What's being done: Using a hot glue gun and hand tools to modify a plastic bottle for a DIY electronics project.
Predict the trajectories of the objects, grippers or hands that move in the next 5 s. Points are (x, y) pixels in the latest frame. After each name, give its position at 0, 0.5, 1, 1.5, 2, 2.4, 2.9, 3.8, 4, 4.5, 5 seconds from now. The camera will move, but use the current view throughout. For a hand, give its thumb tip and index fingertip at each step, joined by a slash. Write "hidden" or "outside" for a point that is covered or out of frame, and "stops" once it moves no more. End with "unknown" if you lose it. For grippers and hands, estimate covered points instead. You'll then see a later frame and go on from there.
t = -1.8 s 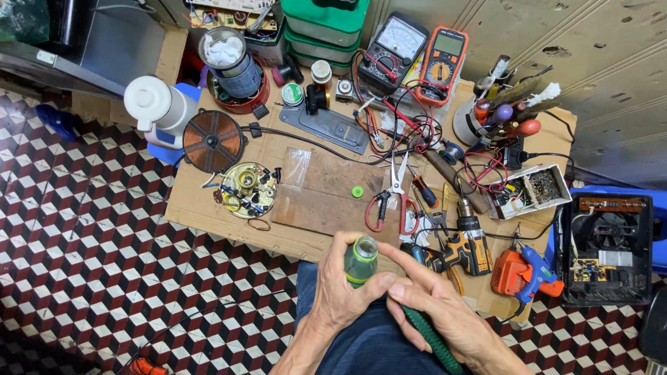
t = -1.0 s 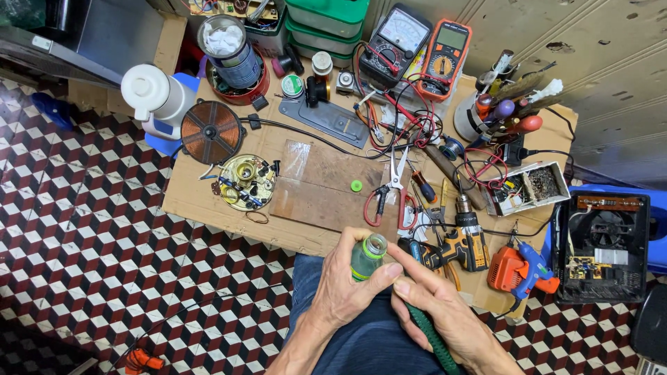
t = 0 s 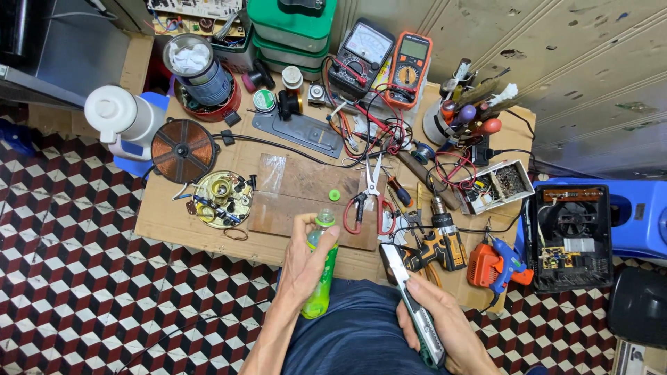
green-labelled plastic bottle: (320, 267) (330, 265) (344, 272) (341, 273) (342, 275) (342, 276) (343, 275) (361, 267) (320, 283) (346, 266) (279, 278)
green utility knife: (415, 306) (420, 307) (438, 286) hidden (419, 209) hidden hidden (471, 196) outside hidden (340, 222)
thin green plastic seal ring: (325, 221) (341, 219) (363, 222) (367, 226) (366, 228) (366, 228) (365, 227) (377, 218) (350, 209) (286, 187) (286, 187)
left hand: (335, 230)/(323, 221) (344, 228)/(341, 218) (361, 233)/(365, 226) (365, 237)/(364, 221) (365, 236)/(367, 220) (366, 237)/(368, 222) (370, 242)/(367, 221) (388, 233)/(370, 214) (341, 231)/(335, 220) (345, 213)/(358, 201) (249, 222)/(267, 216)
right hand: (412, 282)/(391, 279) (408, 296)/(394, 265) (409, 267)/(394, 239) (389, 259)/(383, 214) (391, 258)/(384, 217) (390, 257)/(384, 216) (389, 252)/(387, 214) (415, 227)/(444, 207) (631, 184)/(654, 188) (383, 210)/(376, 203) (337, 225)/(340, 205)

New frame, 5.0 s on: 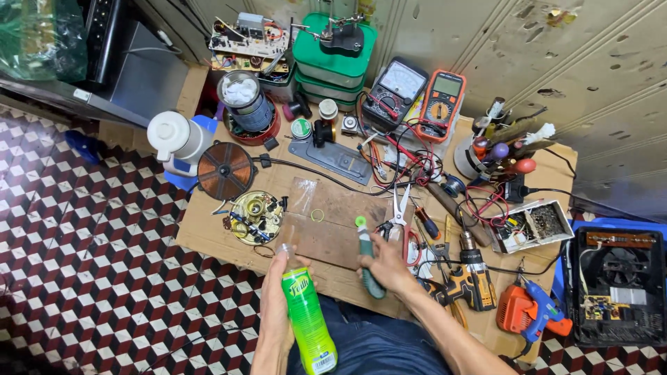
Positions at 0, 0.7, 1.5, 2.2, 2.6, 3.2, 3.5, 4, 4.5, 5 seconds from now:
green-labelled plastic bottle: (305, 310) (279, 293) (292, 238) (308, 241) (287, 256) (286, 247) (281, 266) (292, 264) (303, 283) (307, 278)
green utility knife: (369, 265) (278, 225) stops
green bottle cap with thin nozzle: (361, 221) (331, 206) (232, 194) (279, 199) (185, 161) (204, 157) (202, 189) (246, 200) (205, 200) (217, 197)
left hand: (280, 254)/(296, 248) (292, 261)/(298, 248) (307, 259)/(312, 218) (332, 259)/(334, 219) (327, 244)/(337, 220) (321, 230)/(335, 210) (306, 229)/(345, 244) (330, 259)/(351, 236) (294, 300)/(329, 304) (316, 304)/(322, 288)
right hand: (361, 257)/(364, 236) (351, 223)/(361, 218) (350, 231)/(348, 220) (369, 228)/(372, 233) (389, 229)/(368, 190) (402, 229)/(389, 200) (370, 218)/(340, 198) (373, 227)/(354, 212) (378, 234)/(353, 217) (376, 233)/(353, 219)

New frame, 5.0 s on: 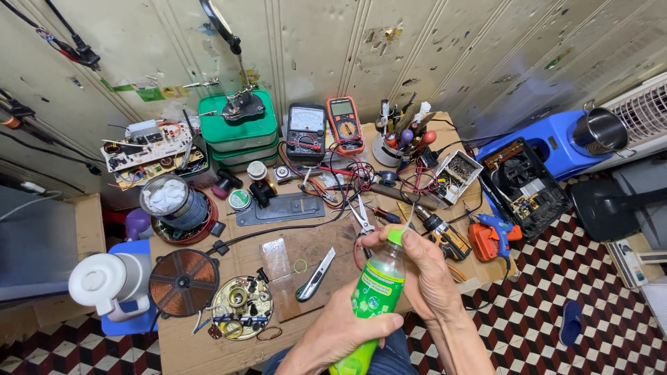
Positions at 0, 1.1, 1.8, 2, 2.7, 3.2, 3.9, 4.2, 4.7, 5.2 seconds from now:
green-labelled plastic bottle: (372, 307) (356, 317) (366, 312) (356, 301) (361, 299) (390, 258) (371, 305) (359, 311) (351, 316) (340, 327)
green bottle cap with thin nozzle: (397, 236) (389, 269) (386, 247) (372, 231) (370, 228) (371, 205) (334, 230) (324, 234) (313, 237) (309, 276)
left hand: (398, 321)/(387, 307) (376, 348)/(379, 306) (368, 336)/(391, 319) (380, 311)/(369, 298) (381, 313)/(383, 289) (358, 275)/(345, 228) (318, 233)/(342, 228) (307, 237)/(333, 236) (296, 241)/(325, 239) (311, 279)/(325, 277)
right hand: (410, 233)/(379, 235) (387, 278)/(364, 259) (402, 252)/(366, 242) (387, 237)/(364, 234) (392, 245)/(353, 232) (365, 261)/(394, 220) (341, 298)/(347, 253) (352, 287)/(326, 286) (357, 272)/(312, 281) (326, 324)/(316, 316)

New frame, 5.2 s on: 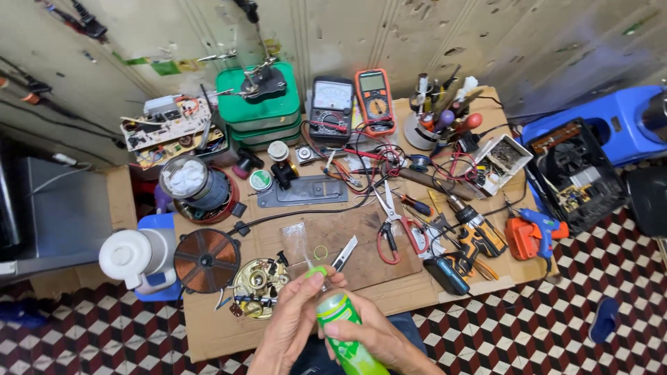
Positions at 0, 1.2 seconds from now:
green-labelled plastic bottle: (346, 331) outside
green bottle cap with thin nozzle: (316, 274) (281, 345)
left hand: (317, 277)/(333, 274) (278, 342)/(289, 330)
right hand: (331, 330)/(322, 316) (363, 316)/(356, 317)

